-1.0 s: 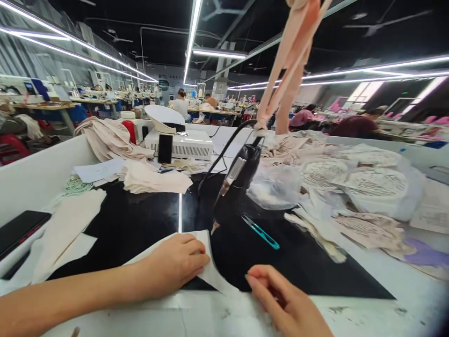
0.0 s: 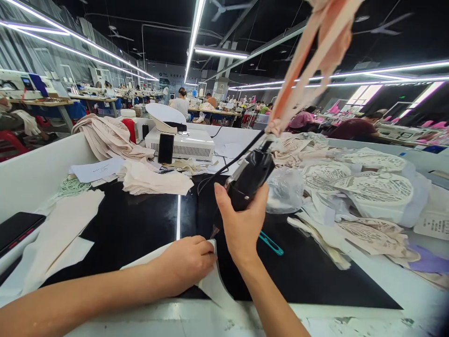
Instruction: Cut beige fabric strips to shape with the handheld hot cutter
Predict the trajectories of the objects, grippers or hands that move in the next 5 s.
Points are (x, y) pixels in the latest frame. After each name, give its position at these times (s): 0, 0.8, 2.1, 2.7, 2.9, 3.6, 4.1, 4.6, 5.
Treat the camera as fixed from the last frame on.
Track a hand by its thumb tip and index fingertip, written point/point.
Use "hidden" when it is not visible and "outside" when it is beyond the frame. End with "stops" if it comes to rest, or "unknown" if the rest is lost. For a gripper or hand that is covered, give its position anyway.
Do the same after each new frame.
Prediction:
black handheld hot cutter: (248, 181) (260, 191) (255, 190) (261, 187) (257, 189) (253, 189) stops
right hand: (216, 180)/(240, 173) (237, 186)/(255, 190) (232, 190)/(247, 193) (238, 187)/(255, 191) (234, 188)/(251, 191) (232, 189)/(248, 194) (229, 188)/(245, 193) (226, 191)/(244, 193) (226, 191)/(243, 194)

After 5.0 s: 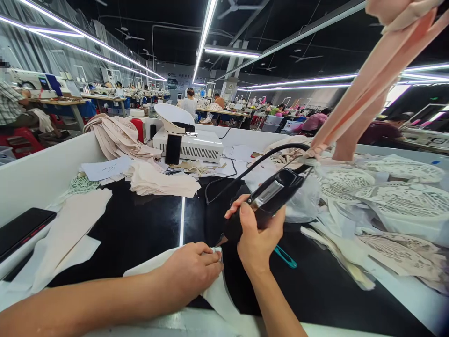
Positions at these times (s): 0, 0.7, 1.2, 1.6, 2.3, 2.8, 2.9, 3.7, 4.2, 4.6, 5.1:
black handheld hot cutter: (267, 199) (271, 203) (281, 213) (297, 219) (334, 245) (333, 243) (331, 244) (341, 259) (337, 256) (335, 255) (340, 257)
pale beige fabric piece: (213, 288) (203, 284) (203, 277) (169, 253) (172, 252) (174, 252) (174, 252) (172, 252) (173, 251) (177, 249) (179, 247)
left hand: (209, 268)/(217, 273) (196, 258)/(211, 268) (200, 261)/(209, 260) (214, 280)/(223, 287) (227, 312)/(224, 296) (227, 312)/(224, 298) (228, 312)/(224, 296) (229, 311)/(223, 297) (230, 307)/(224, 296) (222, 304)/(216, 294) (220, 299)/(214, 289)
right hand: (236, 198)/(255, 202) (238, 208)/(258, 199) (245, 216)/(262, 216) (254, 217)/(274, 220) (281, 235)/(293, 238) (279, 233)/(292, 239) (279, 234)/(292, 237) (286, 247)/(310, 232) (283, 246)/(302, 233) (279, 244)/(298, 231) (281, 244)/(306, 232)

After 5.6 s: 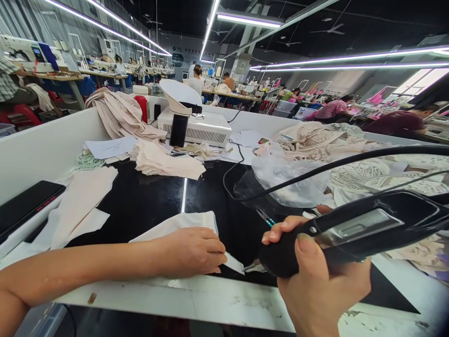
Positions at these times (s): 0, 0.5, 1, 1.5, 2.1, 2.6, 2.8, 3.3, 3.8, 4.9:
black handheld hot cutter: (351, 234) (349, 235) (340, 225) (342, 228) (348, 234) (333, 227) (346, 236) (338, 231) (325, 207) (292, 190)
pale beige fabric piece: (185, 224) (185, 225) (185, 230) (183, 228) (183, 224) (183, 224) (183, 223) (182, 221) (205, 234) (181, 248)
left hand: (223, 271)/(218, 262) (220, 271)/(217, 265) (223, 279)/(221, 272) (221, 275)/(218, 271) (219, 270)/(218, 265) (221, 269)/(222, 265) (217, 266)/(218, 262) (217, 262)/(221, 258) (194, 243)/(195, 247) (211, 248)/(220, 229)
right hand: (289, 221)/(314, 212) (289, 220)/(314, 213) (280, 213)/(309, 206) (281, 213)/(310, 204) (286, 217)/(313, 207) (281, 218)/(304, 209) (287, 222)/(317, 211) (283, 220)/(303, 212) (285, 196)/(290, 202) (260, 185)/(271, 190)

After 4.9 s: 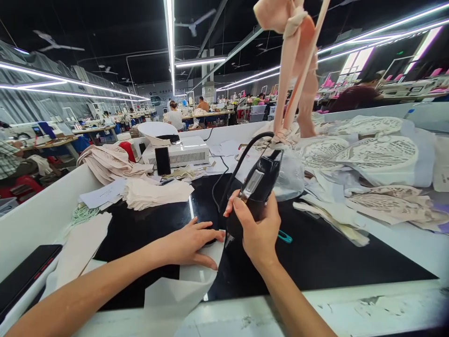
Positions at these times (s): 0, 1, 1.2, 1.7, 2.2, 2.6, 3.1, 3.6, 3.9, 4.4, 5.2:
black handheld hot cutter: (255, 190) (254, 195) (250, 196) (253, 202) (248, 206) (252, 201) (251, 200) (249, 198) (260, 201) (270, 213) (246, 187)
pale beige fabric piece: (188, 283) (188, 284) (188, 284) (188, 284) (188, 285) (188, 284) (208, 270) (197, 271) (196, 273) (195, 276) (193, 279)
left hand: (218, 273)/(223, 247) (218, 272)/(220, 253) (220, 272)/(221, 253) (217, 271)/(221, 251) (218, 273)/(224, 249) (220, 275)/(223, 251) (204, 272)/(203, 274) (186, 258)/(201, 259) (197, 243)/(209, 245) (194, 249)/(202, 251) (192, 252)/(202, 249)
right hand: (229, 193)/(242, 195) (225, 199)/(234, 198) (223, 203)/(231, 199) (223, 209)/(232, 204) (222, 210)/(232, 203) (223, 207)/(231, 204) (221, 207)/(237, 204) (211, 203)/(232, 199) (217, 208)/(240, 201) (226, 214)/(251, 205) (214, 191)/(235, 184)

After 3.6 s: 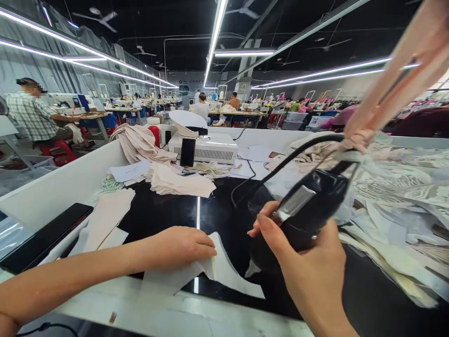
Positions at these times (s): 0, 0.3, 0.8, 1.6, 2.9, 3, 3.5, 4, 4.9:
black handheld hot cutter: (300, 215) (316, 222) (328, 239) (300, 202) (275, 197) (273, 198) (292, 202) (284, 204) (286, 209)
pale beige fabric piece: (208, 268) (206, 269) (205, 271) (202, 274) (202, 275) (202, 275) (201, 273) (209, 276) (210, 276)
left hand: (198, 252)/(213, 258) (211, 241)/(224, 246) (208, 245)/(215, 250) (206, 248)/(216, 249) (209, 251)/(216, 252) (209, 251)/(216, 252) (208, 247)/(215, 249) (214, 262)/(217, 263) (211, 263)/(219, 265)
right hand: (252, 209)/(272, 210) (257, 216)/(282, 214) (266, 224)/(296, 222) (256, 196)/(280, 194) (239, 193)/(258, 190) (238, 194)/(258, 191) (249, 196)/(270, 194) (245, 198)/(262, 202) (244, 204)/(262, 207)

